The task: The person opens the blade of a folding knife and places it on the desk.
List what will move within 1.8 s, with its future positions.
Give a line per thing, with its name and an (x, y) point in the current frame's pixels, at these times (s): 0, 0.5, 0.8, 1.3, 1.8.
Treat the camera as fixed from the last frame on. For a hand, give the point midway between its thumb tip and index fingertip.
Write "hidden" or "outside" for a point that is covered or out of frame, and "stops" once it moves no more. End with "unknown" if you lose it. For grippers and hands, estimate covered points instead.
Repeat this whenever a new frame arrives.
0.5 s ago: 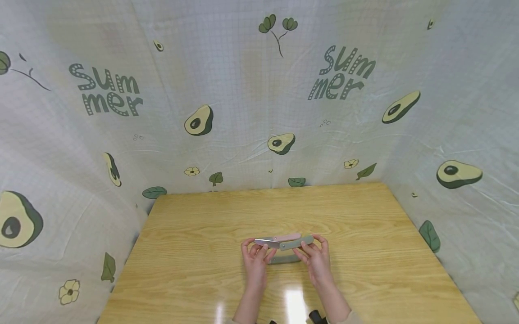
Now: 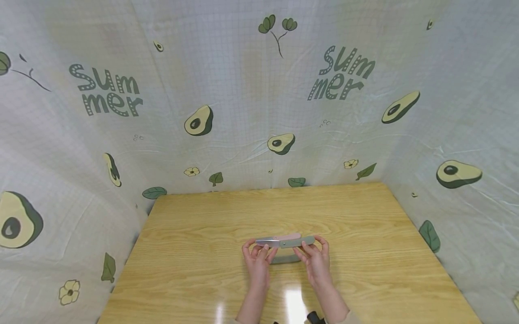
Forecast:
green-handled folding knife: (285, 243) (285, 243) (279, 243) (282, 258) (279, 279)
left hand: (262, 246) (263, 247) (256, 248) (255, 264) (250, 286)
right hand: (312, 242) (312, 243) (309, 242) (315, 258) (309, 282)

